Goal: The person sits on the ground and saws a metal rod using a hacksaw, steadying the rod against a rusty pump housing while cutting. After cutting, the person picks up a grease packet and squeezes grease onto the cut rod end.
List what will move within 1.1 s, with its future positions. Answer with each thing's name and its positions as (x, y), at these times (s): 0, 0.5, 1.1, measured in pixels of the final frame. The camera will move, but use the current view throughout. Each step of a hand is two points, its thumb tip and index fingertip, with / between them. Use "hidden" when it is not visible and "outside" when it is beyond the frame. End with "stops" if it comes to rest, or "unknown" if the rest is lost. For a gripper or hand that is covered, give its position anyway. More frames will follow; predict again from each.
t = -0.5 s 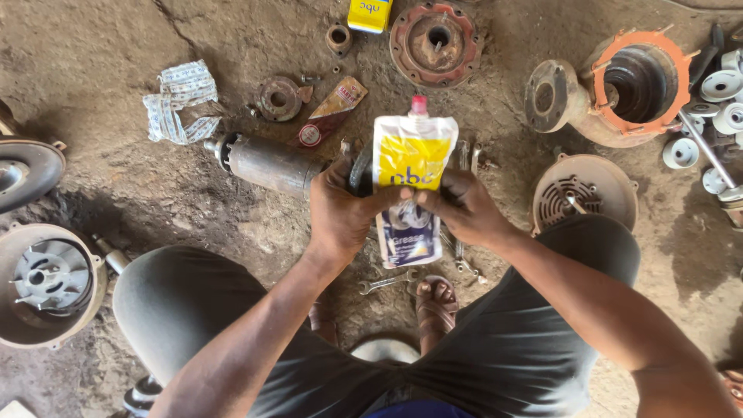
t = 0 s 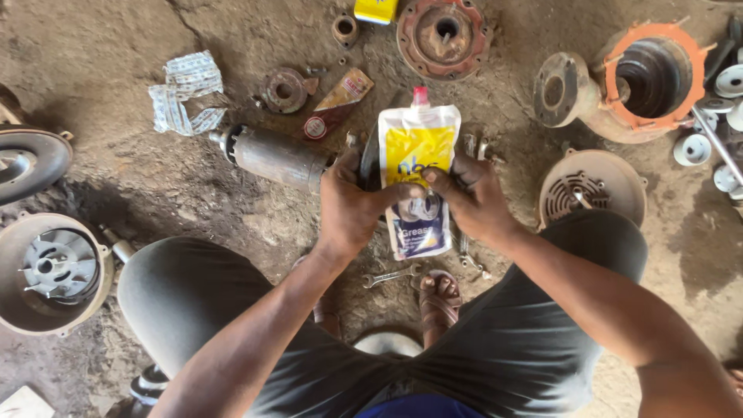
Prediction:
white, yellow and blue grease pouch: (418, 178) (410, 183) (406, 187)
dark hacksaw blade: (370, 152) (378, 134) (385, 138)
right hand: (428, 177)/(421, 174) (422, 176)/(418, 166) (426, 182)/(431, 148)

